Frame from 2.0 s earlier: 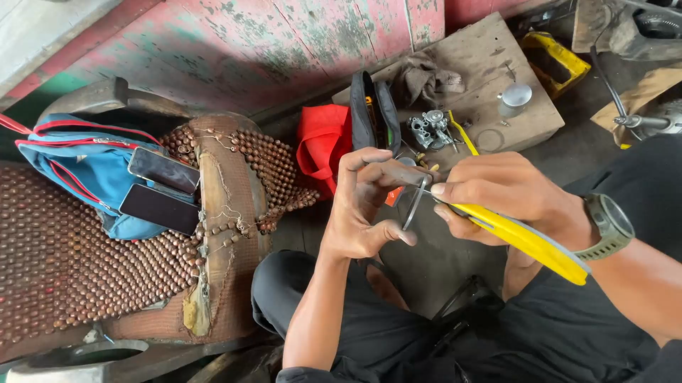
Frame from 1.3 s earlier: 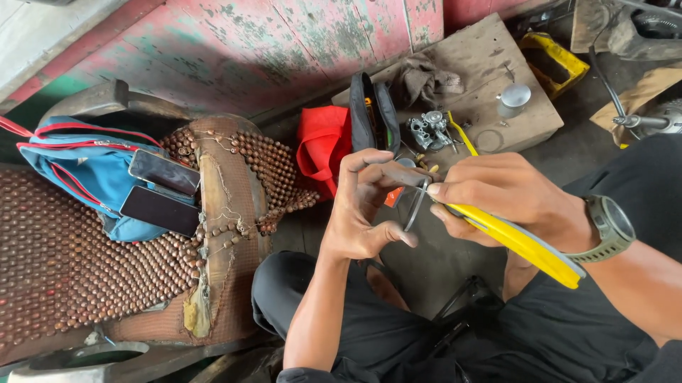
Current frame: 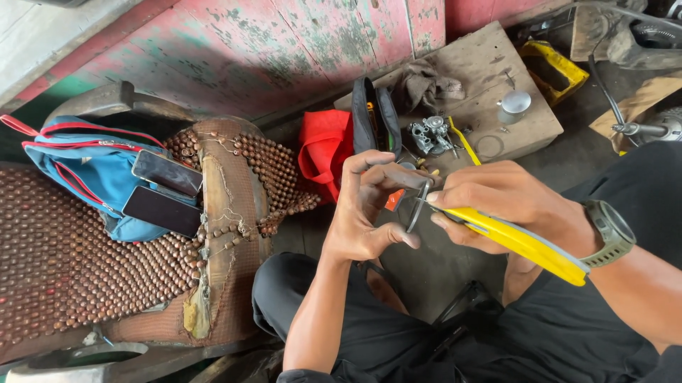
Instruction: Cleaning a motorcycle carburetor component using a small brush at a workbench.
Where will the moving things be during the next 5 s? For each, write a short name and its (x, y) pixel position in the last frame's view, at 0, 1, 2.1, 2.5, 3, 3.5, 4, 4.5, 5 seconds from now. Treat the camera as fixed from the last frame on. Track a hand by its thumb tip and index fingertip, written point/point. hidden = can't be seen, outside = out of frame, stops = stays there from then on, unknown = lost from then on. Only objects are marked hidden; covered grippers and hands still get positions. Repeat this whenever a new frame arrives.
thin metal ring: (418, 207) (418, 203) (418, 204) (404, 205) (409, 200) (391, 156) (391, 151) (393, 147) (384, 157)
yellow utility knife: hidden (396, 239) hidden (548, 199) (539, 160) (481, 113) (477, 118) (479, 124) (479, 124)
left hand: (418, 244)/(388, 161) (411, 235)/(392, 157) (416, 243)/(391, 156) (400, 242)/(378, 156) (407, 235)/(382, 150) (404, 187)/(358, 123) (401, 180)/(366, 121) (404, 176)/(366, 118) (397, 185)/(357, 127)
right hand: (436, 219)/(437, 207) (441, 213)/(445, 196) (446, 228)/(433, 211) (522, 163)/(527, 146) (509, 141)/(507, 127) (485, 135)/(495, 124) (487, 147)/(499, 126) (465, 145)/(472, 138) (466, 140)/(475, 133)

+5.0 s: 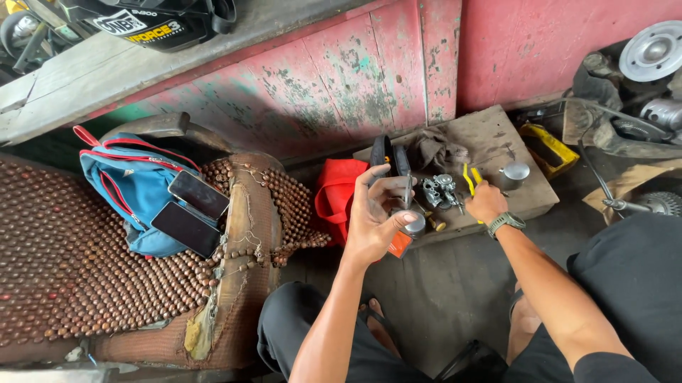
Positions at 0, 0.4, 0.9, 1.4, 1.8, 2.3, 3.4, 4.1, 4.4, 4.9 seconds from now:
thin metal ring: (408, 191) (404, 198) (409, 196) (427, 173) (435, 171) stops
small yellow wire brush: (470, 185) (449, 205) (538, 208) (480, 91) (470, 96) (474, 116) (475, 114) (485, 95) (485, 98) (487, 102)
left hand: (418, 216)/(387, 166) (418, 222)/(381, 169) (426, 219)/(400, 172) (443, 192)/(416, 154) (453, 188)/(425, 154) (457, 189)/(431, 156) (456, 189)/(432, 160) (456, 190)/(430, 161) stops
right hand: (471, 198)/(479, 193) (467, 163)/(473, 152) (492, 170)/(493, 158) (482, 163)/(488, 153) (472, 171)/(484, 163) (469, 175)/(481, 169) (466, 173)/(479, 169) (475, 164)/(490, 161) (475, 159)/(485, 158) (471, 168)/(475, 168)

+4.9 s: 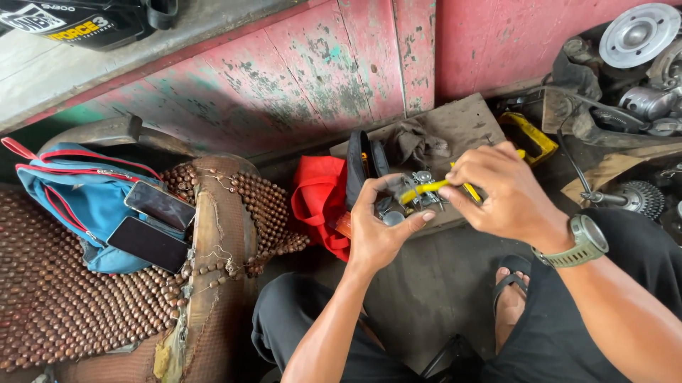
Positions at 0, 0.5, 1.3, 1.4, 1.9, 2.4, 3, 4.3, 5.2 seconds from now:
small yellow wire brush: (448, 183) (452, 181) (453, 180) (450, 188) (460, 175) (449, 195) (449, 194) (455, 178) (451, 185)
right hand: (445, 186)/(450, 186) (450, 183)/(457, 181) (453, 187)/(465, 182) (448, 195)/(461, 188) (460, 180)/(473, 177) (446, 203)/(460, 199) (448, 202)/(461, 195) (454, 183)/(468, 179) (447, 190)/(464, 189)

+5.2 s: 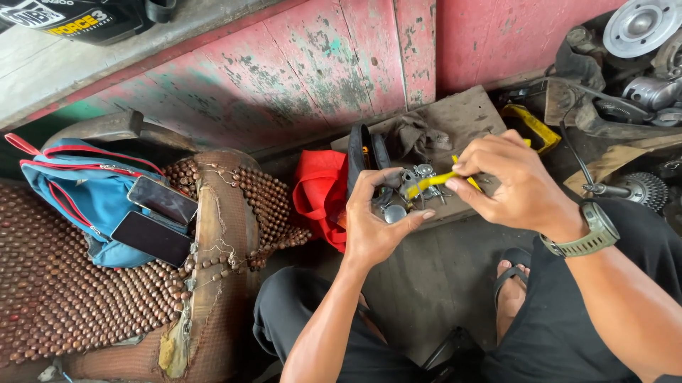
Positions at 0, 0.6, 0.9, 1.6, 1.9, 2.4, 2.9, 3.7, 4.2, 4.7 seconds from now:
thin metal ring: (415, 190) (415, 190) (415, 191) (412, 189) (412, 191) (403, 187) (462, 236) (461, 251) (458, 249) (437, 236)
small yellow wire brush: (452, 176) (450, 180) (448, 181) (453, 167) (451, 169) (530, 126) (526, 264) (538, 275) (548, 271) (530, 178)
left hand: (430, 212)/(400, 172) (432, 212)/(400, 172) (431, 212)/(401, 173) (430, 210)/(399, 172) (429, 209)/(400, 171) (420, 204)/(392, 172) (469, 261)/(449, 222) (468, 272)/(451, 239) (466, 273)/(447, 235) (448, 261)/(427, 218)
right hand: (448, 181)/(465, 180) (447, 187)/(461, 183) (444, 188)/(457, 183) (452, 171)/(467, 169) (450, 174)/(466, 170) (516, 148)/(526, 126) (529, 276)/(536, 287) (543, 285)/(552, 303) (559, 283)/(562, 296) (534, 172)/(572, 200)

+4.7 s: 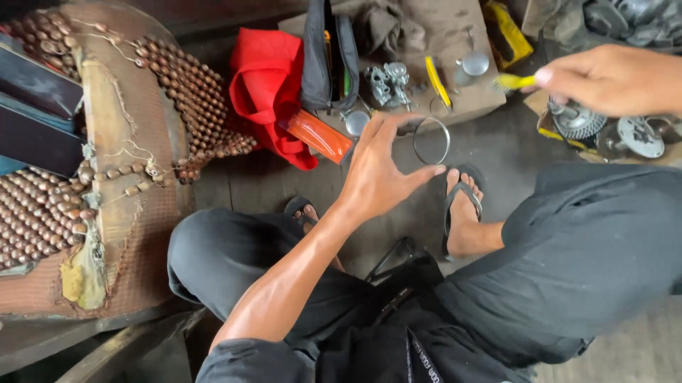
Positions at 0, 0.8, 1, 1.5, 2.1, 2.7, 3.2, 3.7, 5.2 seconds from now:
thin metal ring: (430, 141) (411, 112) (406, 109) (403, 107) (407, 107) (397, 119) (387, 181) (401, 206) (391, 175)
small yellow wire brush: (527, 82) (446, 97) (445, 90) (445, 80) (445, 90) (428, 115) (425, 168) (426, 191) (417, 170)
left hand: (440, 171)/(421, 119) (428, 139)/(402, 88) (420, 137)/(394, 86) (418, 132)/(391, 83) (420, 133)/(395, 82) (410, 149)/(386, 91) (396, 203)/(378, 156) (401, 220)/(394, 180) (405, 199)/(378, 147)
right hand: (536, 74)/(562, 110) (441, 113)/(445, 106) (442, 104)/(449, 93) (442, 89)/(453, 76) (443, 102)/(447, 95) (429, 126)/(431, 120) (430, 171)/(437, 171) (428, 194)/(435, 196) (420, 175)/(424, 170)

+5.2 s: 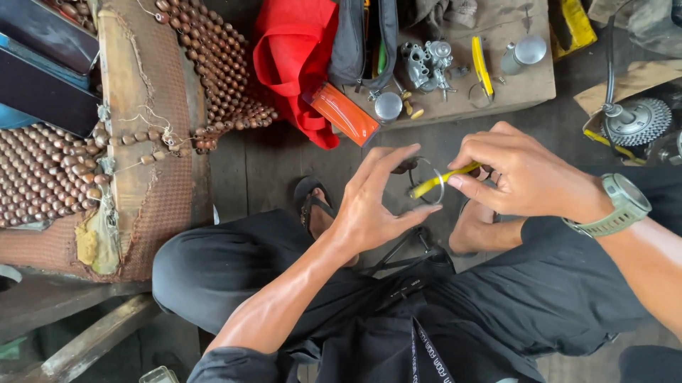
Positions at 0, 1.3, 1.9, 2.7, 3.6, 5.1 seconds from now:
small yellow wire brush: (453, 174) (454, 166) (458, 175) (462, 163) (460, 165) (467, 155)
right hand: (456, 181)/(460, 176) (459, 170)/(465, 161) (459, 182)/(465, 179) (463, 169)/(474, 169) (458, 173)/(472, 168) (465, 159)/(479, 157)

